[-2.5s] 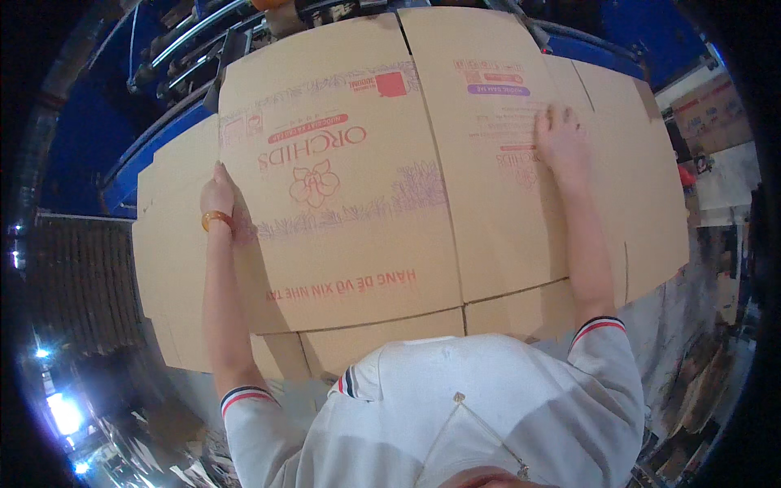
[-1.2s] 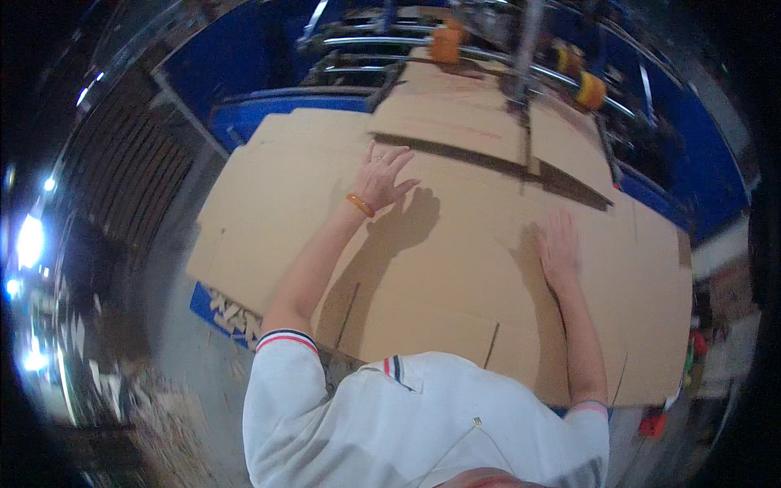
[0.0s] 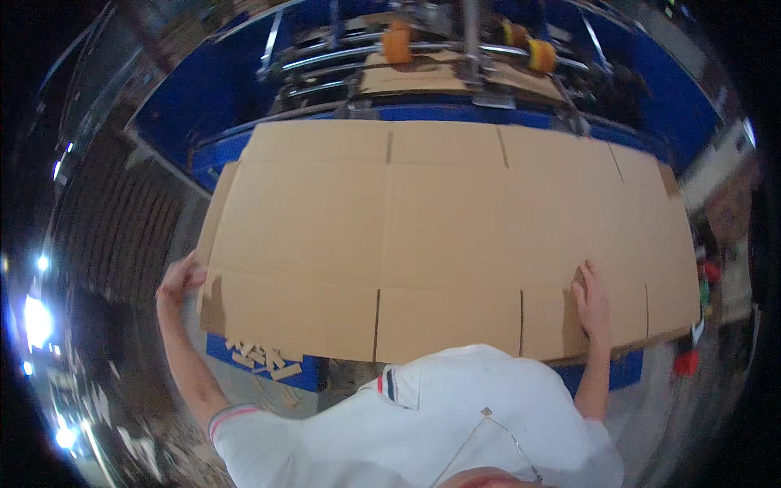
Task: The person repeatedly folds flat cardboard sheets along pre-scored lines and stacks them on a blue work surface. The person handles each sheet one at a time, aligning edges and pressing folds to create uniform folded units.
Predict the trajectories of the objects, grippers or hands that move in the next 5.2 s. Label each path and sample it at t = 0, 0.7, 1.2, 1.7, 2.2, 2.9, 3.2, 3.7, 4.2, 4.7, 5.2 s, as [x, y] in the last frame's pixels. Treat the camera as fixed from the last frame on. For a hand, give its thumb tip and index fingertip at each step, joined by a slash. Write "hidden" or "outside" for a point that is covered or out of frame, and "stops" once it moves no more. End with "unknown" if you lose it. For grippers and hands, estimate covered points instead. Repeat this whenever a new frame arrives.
printed cardboard box sheet: [451, 232] [474, 245] [458, 226] [480, 197] [481, 206] [469, 197] [484, 200] [495, 193] [528, 187] [499, 139] [450, 99]
left hand: [189, 258]/[197, 267] [191, 345]/[196, 305] [207, 255]/[189, 240] [302, 259]/[295, 247] [399, 304]/[430, 286] [330, 154]/[334, 177] [328, 162]/[321, 185] [327, 166]/[320, 185] [391, 315]/[386, 262] [404, 238]/[403, 201] [386, 174]/[367, 148]
right hand: [578, 285]/[586, 265] [621, 318]/[637, 318] [650, 363]/[650, 354] [617, 283]/[632, 263] [508, 324]/[512, 296] [608, 182]/[597, 191] [602, 180]/[593, 190] [589, 181]/[590, 193] [530, 294]/[545, 262] [543, 231]/[547, 203] [542, 161]/[557, 142]

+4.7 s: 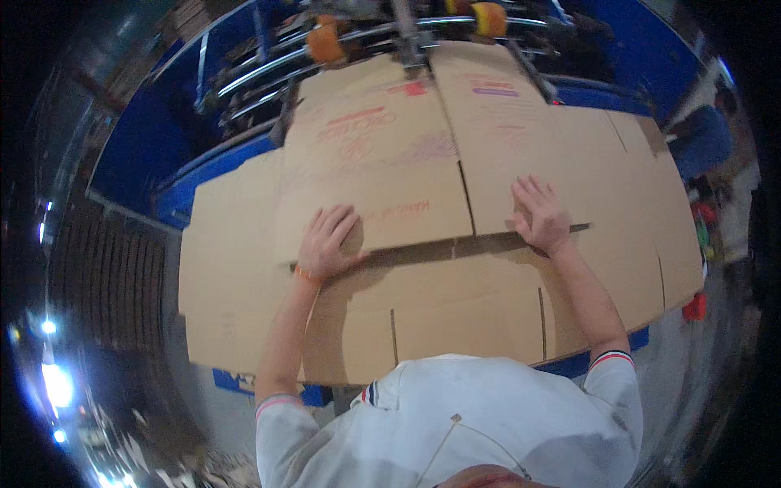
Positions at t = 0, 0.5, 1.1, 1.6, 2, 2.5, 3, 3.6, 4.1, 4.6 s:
printed cardboard box sheet: [421, 146] [359, 105] [397, 60] [397, 60] [397, 60] hidden hidden hidden hidden hidden
printed cardboard box sheet: [439, 287] [439, 287] [438, 221] [456, 236] [428, 236] [407, 236] [414, 224] [433, 207] [425, 208] [438, 207]
left hand: [363, 254]/[353, 216] [335, 186]/[310, 162] [220, 254]/[209, 270] [165, 263]/[180, 257] [309, 377]/[281, 348] [190, 308]/[184, 299] [285, 299]/[273, 285] [355, 330]/[373, 296] [284, 187]/[296, 197] [276, 193]/[279, 215]
right hand: [516, 218]/[517, 186] [506, 136]/[520, 113] [490, 166]/[500, 154] [499, 220]/[506, 197] [597, 293]/[614, 281] [666, 337]/[662, 327] [592, 288]/[605, 267] [499, 304]/[488, 289] [581, 153]/[567, 161] [572, 145]/[567, 152]

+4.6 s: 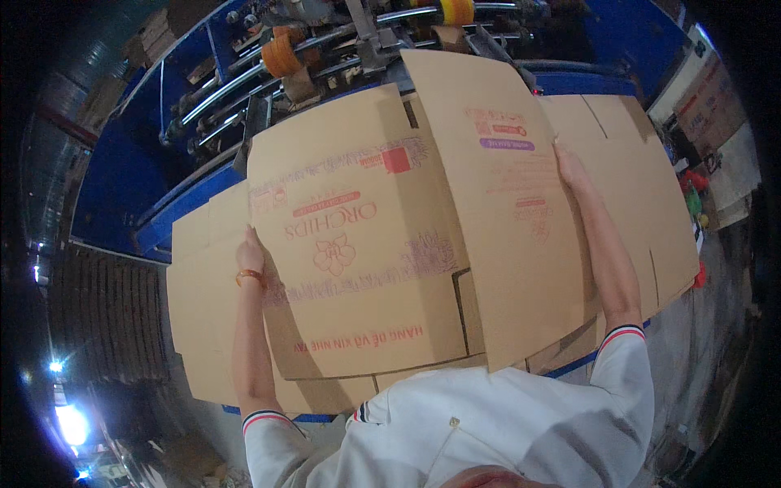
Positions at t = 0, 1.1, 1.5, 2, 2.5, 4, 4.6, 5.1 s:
printed cardboard box sheet: [415, 226] [404, 269] [337, 233] [295, 106] [295, 106] [295, 106] hidden hidden
printed cardboard box sheet: [635, 201] [635, 201] [635, 201] [635, 201] [422, 235] [392, 379] [391, 307] [401, 261]
left hand: [247, 228]/[255, 248] [372, 352]/[352, 310] [359, 261]/[340, 228] [219, 299]/[209, 302] [196, 303]/[187, 317] [217, 348]/[216, 345] [339, 345]/[355, 325] [354, 361]/[374, 337]
right hand: [553, 135]/[549, 141] [500, 321]/[506, 266] [490, 223]/[489, 176] [492, 242]/[496, 213] [482, 246]/[488, 220] [651, 318]/[657, 302] [534, 313]/[546, 278] [488, 345]/[492, 312]

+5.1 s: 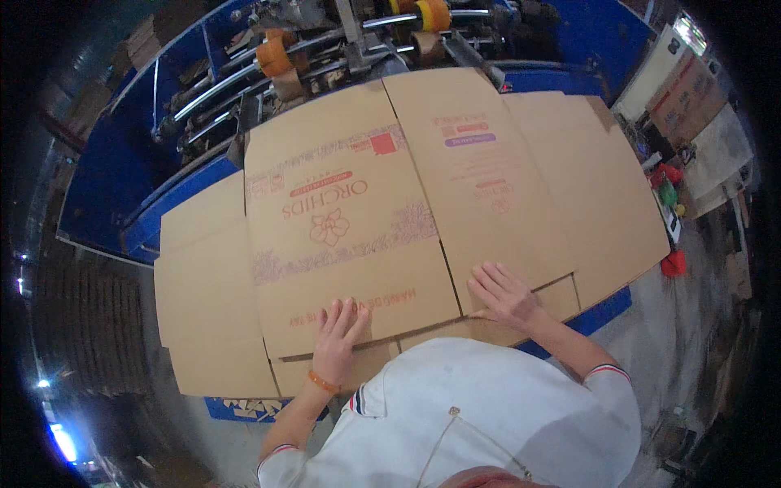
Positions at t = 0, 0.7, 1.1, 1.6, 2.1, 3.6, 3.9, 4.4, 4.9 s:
printed cardboard box sheet: [397, 207] [360, 150] [335, 81] [335, 81] [335, 81] hidden hidden hidden hidden
printed cardboard box sheet: [586, 195] [586, 195] [586, 195] [586, 195] [586, 195] [405, 255] [387, 240] [393, 236] [395, 199]
left hand: [345, 336]/[365, 310] [322, 217]/[333, 189] [216, 267]/[199, 260] [185, 343]/[188, 359] [216, 347]/[211, 357] [233, 393]/[199, 392] [166, 344]/[150, 326] [202, 327]/[200, 324] [324, 321]/[340, 291]
right hand: [475, 315]/[477, 280] [441, 190]/[442, 160] [505, 207]/[505, 189] [552, 232]/[555, 216] [604, 230]/[608, 221] [595, 274]/[604, 264] [651, 299]/[643, 291] [653, 293]/[661, 279] [577, 235]/[581, 205]

